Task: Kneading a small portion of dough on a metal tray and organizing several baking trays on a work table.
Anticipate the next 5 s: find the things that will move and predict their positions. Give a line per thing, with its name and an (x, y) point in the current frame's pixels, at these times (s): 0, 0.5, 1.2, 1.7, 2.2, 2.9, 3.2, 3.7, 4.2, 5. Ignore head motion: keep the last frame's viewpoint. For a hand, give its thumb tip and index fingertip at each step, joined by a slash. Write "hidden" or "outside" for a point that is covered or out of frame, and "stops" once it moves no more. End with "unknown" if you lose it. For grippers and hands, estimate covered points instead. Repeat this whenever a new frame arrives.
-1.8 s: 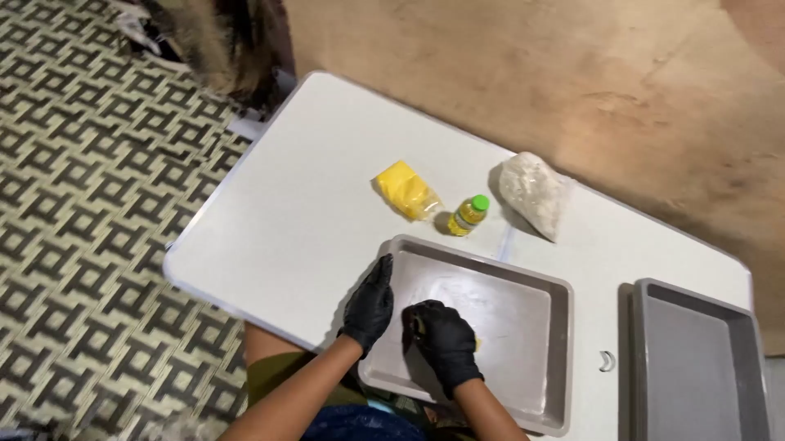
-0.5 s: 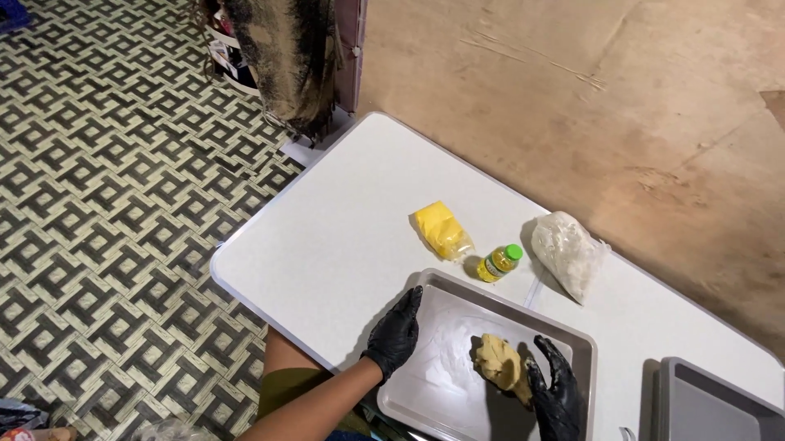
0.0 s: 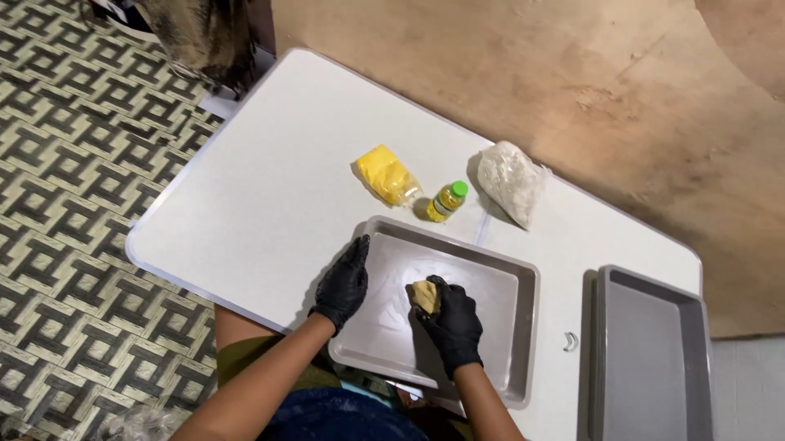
lump of yellowish dough: (429, 296) (512, 286) (443, 292) (415, 285) (481, 293) (452, 312) (433, 319) (446, 314) (454, 292) (435, 300)
taupe metal baking tray: (438, 310) (430, 309) (437, 311) (433, 308) (449, 321) (452, 322) (451, 324) (451, 327) stops
left hand: (360, 270)/(366, 238) (360, 271)/(368, 239) (364, 270)/(370, 243) (354, 268)/(363, 236) (371, 281)/(382, 248) (374, 282)/(384, 249) (371, 284)/(382, 251) (373, 283)/(382, 250) (372, 284)/(382, 250) (366, 283)/(376, 253)
right hand: (416, 309)/(429, 280) (484, 283)/(527, 266) (444, 286)/(463, 271) (402, 292)/(413, 279) (483, 285)/(499, 271) (466, 291)/(474, 264) (423, 333)/(427, 296) (435, 309)/(448, 290) (424, 330)/(440, 293) (420, 308)/(434, 288)

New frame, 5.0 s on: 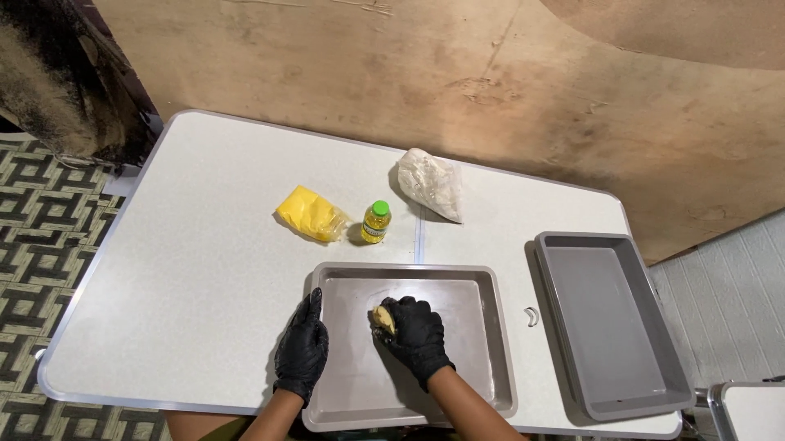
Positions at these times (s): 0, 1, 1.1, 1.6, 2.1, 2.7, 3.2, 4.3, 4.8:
lump of yellowish dough: (389, 318) (403, 312) (395, 317) (392, 312) (378, 314) (476, 326) (397, 343) (359, 355) (449, 306)
right hand: (377, 332)/(385, 307) (402, 333)/(419, 292) (386, 348)/(391, 308) (392, 305)/(410, 283) (367, 322)/(377, 317) (486, 324)/(484, 324) (384, 364)/(392, 329) (345, 374)/(358, 345) (447, 309)/(447, 289)

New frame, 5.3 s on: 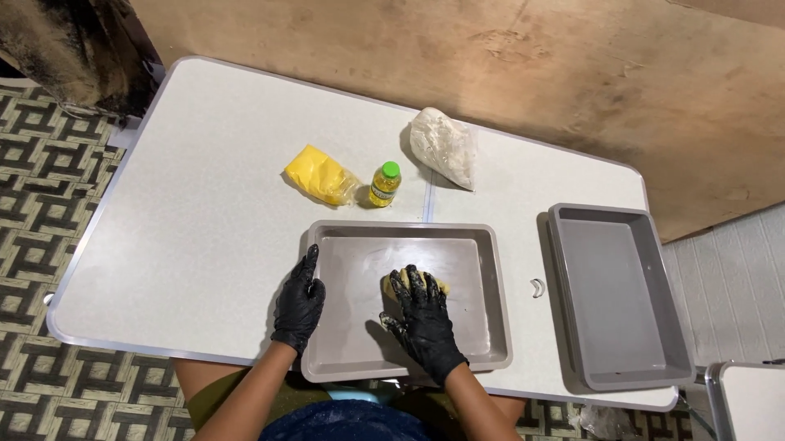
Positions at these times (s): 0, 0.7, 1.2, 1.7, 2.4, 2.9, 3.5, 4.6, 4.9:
lump of yellowish dough: (412, 284) (398, 286) (374, 293) (481, 267) (416, 281) (386, 275) (405, 296) (409, 275) (396, 260)
right hand: (387, 314)/(394, 281) (397, 270)/(409, 270) (366, 303)/(369, 280) (494, 269)/(504, 248) (470, 264)/(470, 250) (368, 289)/(384, 260) (395, 271)/(395, 264) (418, 257)/(432, 246) (385, 271)/(397, 257)

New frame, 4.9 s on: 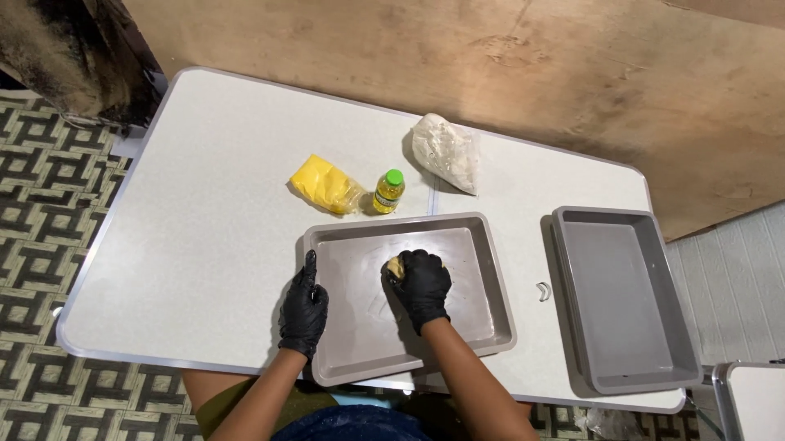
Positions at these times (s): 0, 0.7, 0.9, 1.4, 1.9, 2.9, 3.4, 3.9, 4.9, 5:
lump of yellowish dough: (402, 267) (409, 299) (410, 312) (410, 312) (410, 312) (408, 304) (411, 306) (411, 304) (403, 298) (403, 298)
taupe metal baking tray: (407, 296) (403, 299) (397, 310) (401, 305) stops
left hand: (322, 290)/(316, 253) (312, 293)/(309, 256) (337, 291)/(335, 259) (502, 350)/(514, 345) (486, 364)/(487, 352) (402, 318)/(389, 276) (410, 323)/(397, 278) (407, 323)/(395, 279) (443, 325)/(443, 294) (442, 323)/(449, 298)
right hand: (391, 277)/(403, 263) (417, 317)/(428, 269) (544, 275)/(504, 243) (620, 255)/(604, 206) (588, 272)/(570, 230) (420, 279)/(424, 274) (420, 301)/(423, 292) (432, 324)/(438, 304) (436, 328)/(456, 295) (434, 329)/(455, 297)

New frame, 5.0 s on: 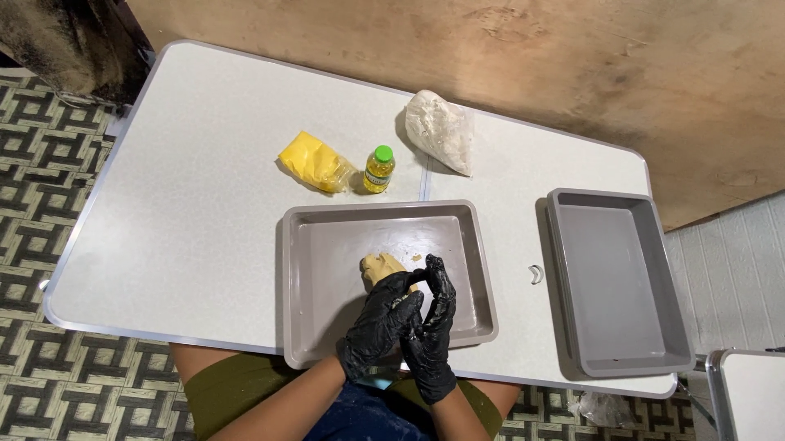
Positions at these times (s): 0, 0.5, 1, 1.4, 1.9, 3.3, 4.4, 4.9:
left hand: (423, 294)/(432, 270) (417, 303)/(395, 234) (410, 310)/(408, 278) (408, 302)/(410, 290) (383, 283)/(362, 238) (375, 277)/(370, 242) (372, 355)/(372, 322) (363, 362)/(372, 343)
right hand: (415, 301)/(437, 268) (442, 300)/(421, 281) (415, 300)/(392, 292) (403, 307)/(396, 297) (394, 328)/(400, 315) (388, 325)/(393, 320) (407, 279)/(412, 246) (363, 277)/(363, 266)

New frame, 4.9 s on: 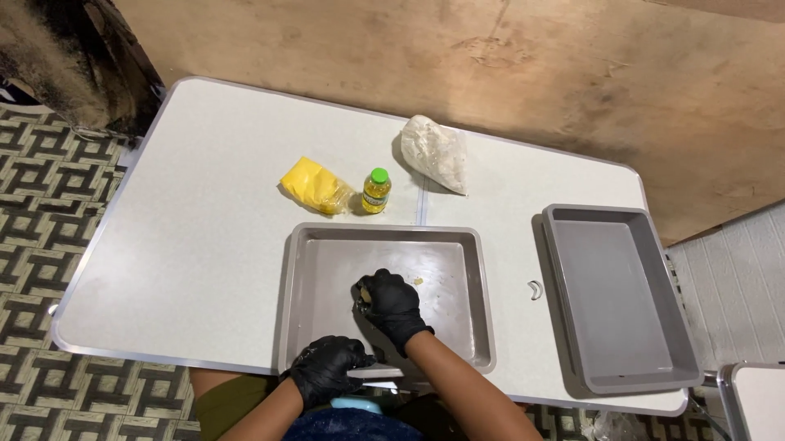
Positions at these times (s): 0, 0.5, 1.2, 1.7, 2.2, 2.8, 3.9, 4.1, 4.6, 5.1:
lump of yellowish dough: (370, 294) (465, 259) (427, 274) (379, 286) (407, 338) (474, 271) (391, 276) (381, 282) (374, 312) (371, 316)
left hand: (364, 382)/(373, 363) (366, 383)/(376, 356) (373, 373)/(369, 360) (363, 372)/(360, 366) (360, 370)/(361, 361) (365, 383)/(366, 359) (355, 372)/(356, 362) (359, 376)/(359, 358) (357, 372)/(362, 352) (349, 373)/(359, 355)
right hand: (363, 297)/(363, 285) (478, 241)/(483, 229) (433, 247)/(438, 232) (359, 297)/(376, 278) (400, 348)/(394, 331) (455, 272)/(474, 249) (365, 285)/(391, 268) (368, 290)/(382, 275) (367, 321)/(374, 303) (363, 322)/(375, 314)

